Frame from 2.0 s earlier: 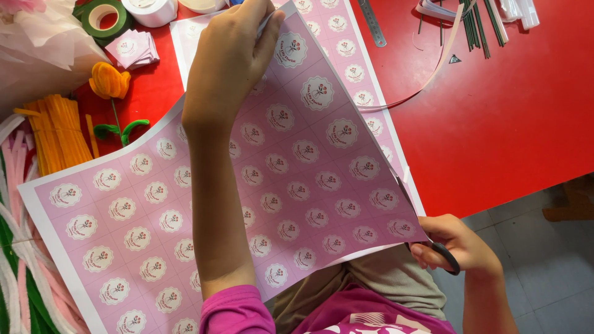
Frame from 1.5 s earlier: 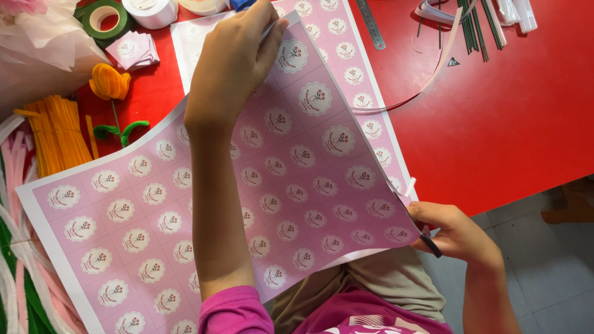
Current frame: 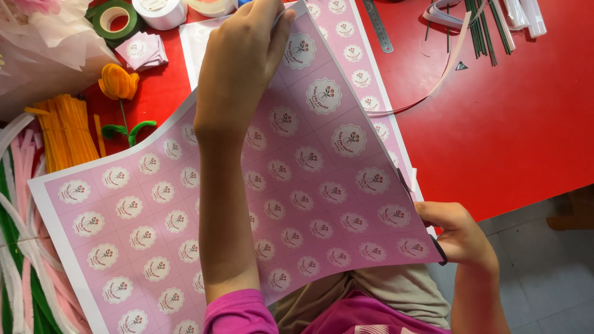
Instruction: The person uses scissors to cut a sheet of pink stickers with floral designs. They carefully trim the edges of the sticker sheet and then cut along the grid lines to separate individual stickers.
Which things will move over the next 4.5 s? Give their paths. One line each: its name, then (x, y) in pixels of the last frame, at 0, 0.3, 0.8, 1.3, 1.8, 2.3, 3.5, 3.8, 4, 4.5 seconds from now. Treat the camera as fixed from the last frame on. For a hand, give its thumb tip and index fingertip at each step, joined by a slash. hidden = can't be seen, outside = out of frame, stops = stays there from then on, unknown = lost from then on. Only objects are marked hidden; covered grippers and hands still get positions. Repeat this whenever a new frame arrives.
left hand: (289, 15)/(273, 31) (290, 17)/(275, 35) (308, 33)/(301, 27) (337, 64)/(333, 68) (380, 139)/(352, 136) (384, 152)/(354, 148) (393, 152)/(364, 144) stops
right hand: (405, 246)/(395, 219) (406, 237)/(401, 218) (408, 235)/(402, 223) (403, 239)/(397, 227) (402, 233)/(394, 222) (407, 234)/(398, 222) (406, 245)/(394, 226) stops

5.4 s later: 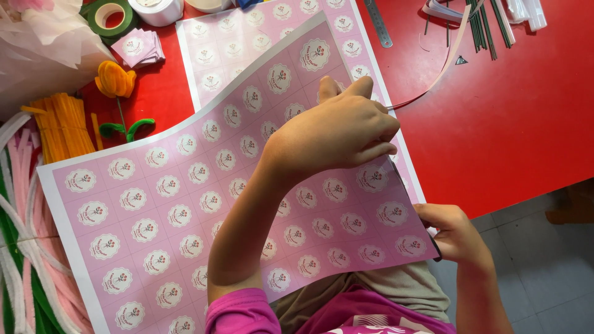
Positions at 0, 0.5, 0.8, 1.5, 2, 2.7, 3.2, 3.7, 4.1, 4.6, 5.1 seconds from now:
right hand: (403, 237)/(397, 220) (403, 241)/(396, 220) (402, 239)/(399, 223) (409, 241)/(408, 232) (407, 239)/(399, 223) (403, 237)/(400, 222) (402, 235)/(399, 216) (401, 235)/(396, 222) (402, 244)/(393, 226) (407, 234)/(401, 224) (403, 232)/(394, 213)

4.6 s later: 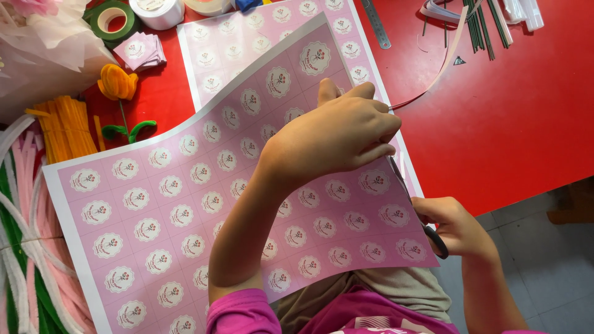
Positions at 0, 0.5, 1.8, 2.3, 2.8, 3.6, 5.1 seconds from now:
left hand: (395, 150)/(365, 144) (392, 145)/(361, 141) (320, 52)/(297, 25) (320, 50)/(304, 44) (320, 50)/(304, 45) (321, 51)/(307, 45) (320, 55)/(303, 47)
right hand: (406, 234)/(399, 224) (401, 232)/(392, 213) (406, 230)/(400, 221) (407, 227)/(396, 218) (402, 227)/(396, 212) (403, 227)/(397, 211) (410, 234)/(401, 229)

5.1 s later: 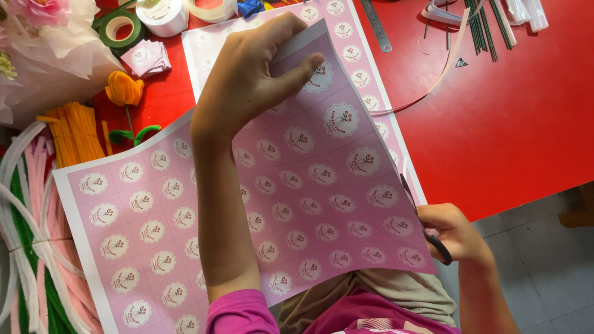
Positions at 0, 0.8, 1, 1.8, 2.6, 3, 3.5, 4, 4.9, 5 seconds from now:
black-handled scissors: (421, 221) (412, 201) (412, 201) (412, 202) (411, 200) (414, 205) (412, 201) (412, 198) stops
left hand: (318, 60)/(301, 52) (324, 62)/(306, 53) (324, 62)/(306, 53) (325, 62)/(306, 56) (325, 63)/(305, 55) (335, 69)/(315, 63) (335, 69)/(313, 62) (335, 69)/(314, 60) (341, 93)/(321, 55) (341, 93)/(321, 53)
right hand: (411, 237)/(402, 231) (395, 223)/(391, 210) (395, 223)/(392, 211) (395, 224)/(392, 204) (397, 222)/(393, 202) (397, 223)/(392, 209) (395, 220)/(393, 206) (396, 215)/(395, 200) stops

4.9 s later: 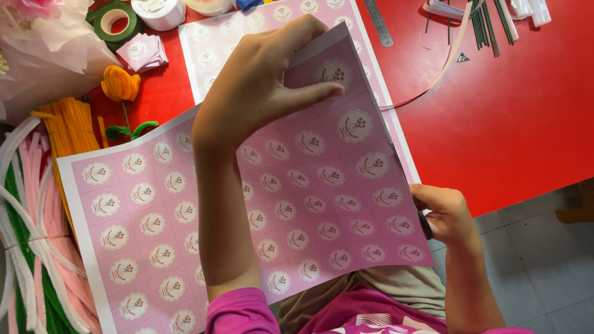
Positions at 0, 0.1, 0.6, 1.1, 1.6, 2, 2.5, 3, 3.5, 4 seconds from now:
right hand: (396, 214)/(394, 194) (395, 214)/(393, 197) (391, 210)/(391, 199) (397, 205)/(392, 194) (394, 205)/(393, 194) (402, 204)/(395, 197) (396, 204)/(394, 193) (392, 207)/(392, 187) (393, 205)/(392, 187) (396, 202)/(394, 186)

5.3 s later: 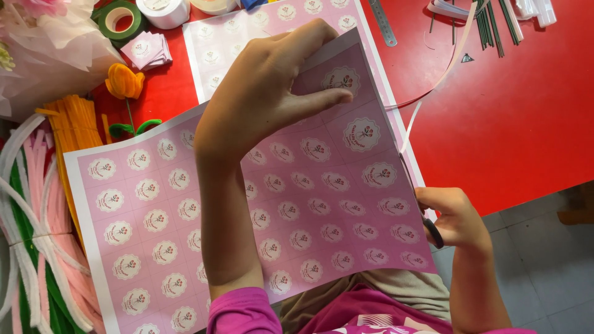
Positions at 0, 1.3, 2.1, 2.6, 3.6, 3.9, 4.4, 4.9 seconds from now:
black-handled scissors: (419, 201) (408, 178) (410, 178) (412, 182) (411, 179) (410, 181) (412, 176) (411, 174)
left hand: (353, 96)/(326, 59) (354, 97)/(324, 64) (360, 105)/(329, 72) (361, 109)/(333, 73) (364, 109)/(330, 77) (364, 108)/(329, 78) (366, 109)/(330, 80) (370, 95)/(344, 82)
right hand: (406, 221)/(415, 217) (388, 203)/(388, 190) (406, 195)/(403, 195) (400, 201)/(389, 190) (392, 194)/(386, 179) (391, 195)/(387, 178) (397, 185)/(390, 175) (400, 188)/(399, 179)

